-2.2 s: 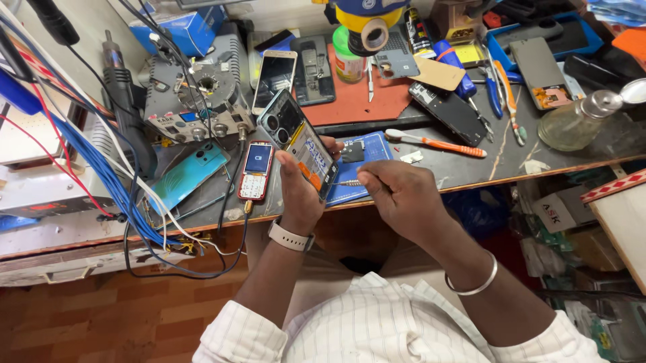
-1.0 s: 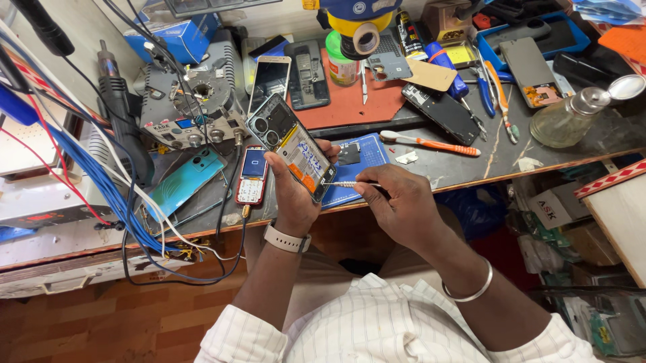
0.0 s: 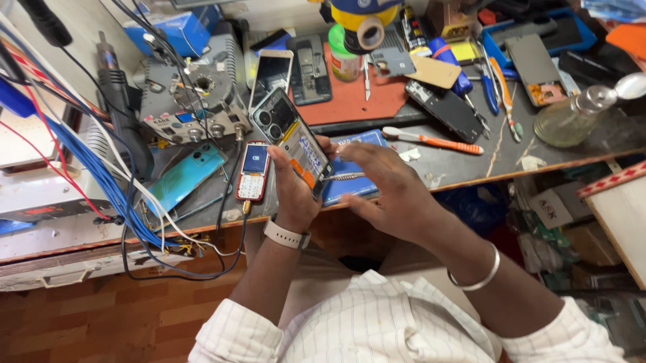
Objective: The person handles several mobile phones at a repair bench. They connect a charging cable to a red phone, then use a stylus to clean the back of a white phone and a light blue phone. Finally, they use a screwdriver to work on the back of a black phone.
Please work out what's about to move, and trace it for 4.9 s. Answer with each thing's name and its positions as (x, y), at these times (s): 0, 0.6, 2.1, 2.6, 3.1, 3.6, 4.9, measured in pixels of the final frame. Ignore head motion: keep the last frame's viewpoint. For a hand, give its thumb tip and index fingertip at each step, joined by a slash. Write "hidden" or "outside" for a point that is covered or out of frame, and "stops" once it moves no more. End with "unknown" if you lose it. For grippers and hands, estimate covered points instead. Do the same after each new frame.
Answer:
smartphone with back cover removed: (292, 142) (293, 142) (290, 141) (309, 149) (303, 147) (302, 147) (297, 146)
small silver precision screwdriver: (348, 176) (349, 177) (358, 183) (372, 173) (358, 195) (347, 201) (345, 198)
right hand: (351, 189)/(348, 164) (353, 184)/(350, 163) (366, 183)/(372, 177) (375, 174)/(383, 169) (365, 197)/(372, 190) (352, 205)/(358, 196) (353, 207)/(343, 187)

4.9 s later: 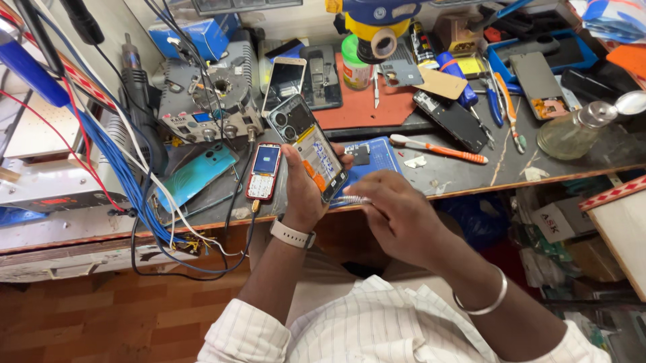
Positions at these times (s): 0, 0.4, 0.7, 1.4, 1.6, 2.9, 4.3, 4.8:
smartphone with back cover removed: (308, 148) (308, 147) (307, 148) (308, 148) (308, 147) (304, 149) (338, 178) (333, 180)
small silver precision screwdriver: (354, 199) (357, 200) (383, 176) (353, 198) (349, 197) (349, 195) (407, 156) (382, 158)
left hand: (280, 151)/(334, 148) (281, 150)/(335, 148) (279, 152)/(334, 148) (280, 153)/(335, 149) (280, 153)/(335, 149) (293, 147)/(331, 146) (354, 187)/(351, 167) (348, 188)/(344, 170)
right hand: (361, 208)/(353, 187) (359, 208)/(361, 187) (387, 184)/(388, 176) (361, 203)/(366, 196) (362, 209)/(358, 200) (353, 207)/(347, 177) (398, 169)/(399, 155) (391, 171)/(391, 153)

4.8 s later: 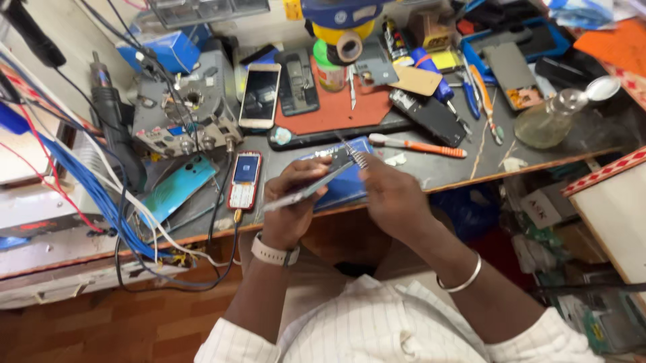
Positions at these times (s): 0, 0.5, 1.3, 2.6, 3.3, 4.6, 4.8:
smartphone with back cover removed: (310, 185) (280, 150) (304, 167) (289, 167) (263, 158) (301, 192) (302, 193)
small silver precision screwdriver: (358, 159) (374, 150) (358, 146) (350, 129) (350, 153) (344, 171) (345, 171)
left hand: (326, 191)/(320, 174) (282, 149)/(276, 133) (324, 169)/(320, 156) (313, 170)/(310, 168) (275, 163)/(272, 140) (272, 160)/(318, 166) (273, 160)/(319, 167)
right hand: (368, 171)/(367, 153) (349, 165)/(351, 157) (336, 162)/(346, 138) (335, 148)/(343, 124) (344, 168)/(345, 165) (354, 177)/(359, 168) (354, 175)/(359, 166)

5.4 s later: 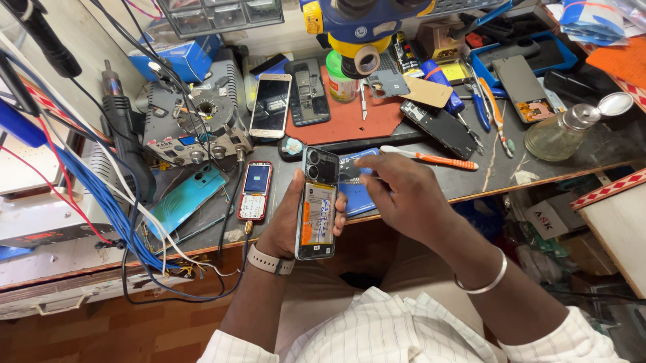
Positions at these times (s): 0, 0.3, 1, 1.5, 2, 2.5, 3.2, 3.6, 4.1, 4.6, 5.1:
small silver precision screwdriver: (354, 180) (359, 180) (374, 190) (358, 184) (356, 181) (349, 180) (374, 171) (374, 170) stops
left hand: (295, 170)/(337, 181) (296, 163)/(337, 178) (296, 163)/(352, 175) (298, 164)/(353, 174) (297, 168)/(346, 185) (298, 166)/(345, 181) (298, 166)/(352, 171) stops
right hand: (363, 182)/(360, 162) (367, 191)/(357, 164) (383, 193)/(385, 184) (366, 186)/(372, 179) (359, 189)/(354, 167) (359, 186)/(357, 165) (383, 175)/(389, 167) (379, 171)/(386, 162) (378, 177)/(372, 152) (383, 170)/(382, 161) (379, 173)/(380, 163)

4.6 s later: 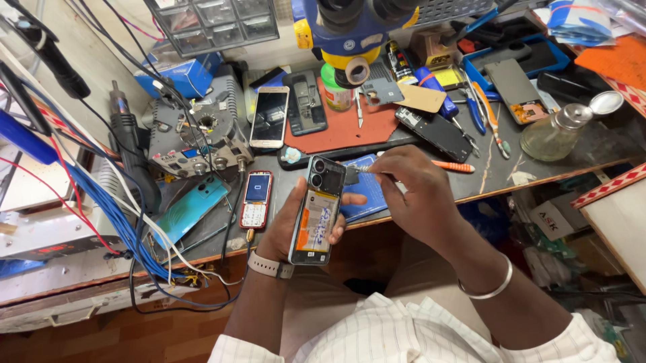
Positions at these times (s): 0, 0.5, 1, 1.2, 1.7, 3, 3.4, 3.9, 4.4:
small silver precision screwdriver: (365, 168) (366, 170) (367, 169) (362, 171) (362, 171) (351, 164) (355, 164) (343, 188) (337, 188)
left hand: (295, 175)/(350, 178) (296, 174)/(349, 177) (296, 175)/(349, 179) (295, 174)/(349, 177) (296, 175)/(350, 182) (298, 177)/(349, 180) (297, 175)/(349, 180) (298, 177)/(352, 198) (298, 179)/(347, 199)
right hand: (377, 174)/(374, 166) (372, 178)/(373, 167) (371, 178)/(366, 159) (367, 177)/(365, 156) (370, 176)/(374, 163) (358, 178)/(354, 152) (360, 176)/(355, 154) (357, 190)/(361, 182) (348, 197)/(351, 188)

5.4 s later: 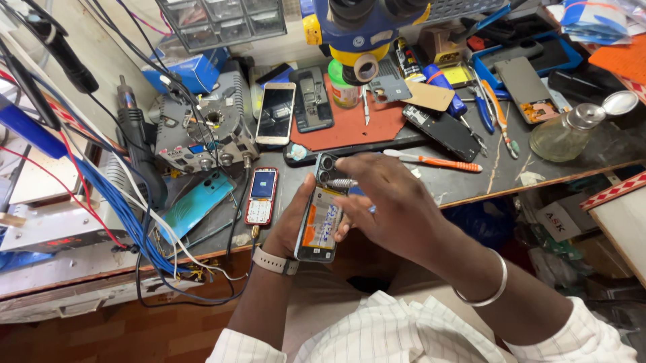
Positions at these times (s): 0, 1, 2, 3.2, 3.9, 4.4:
small silver precision screwdriver: (342, 183) (347, 173) (339, 174) (336, 174) (351, 165) (349, 167)
left hand: (305, 174)/(351, 202) (306, 175)/(350, 191) (304, 173)/(351, 202) (303, 174)/(351, 197) (302, 175)/(357, 185) (303, 176)/(355, 183)
right hand: (348, 197)/(345, 173) (353, 184)/(353, 166) (343, 181)/(347, 172) (352, 188)/(345, 171) (358, 171)/(365, 163) (358, 172)/(364, 166)

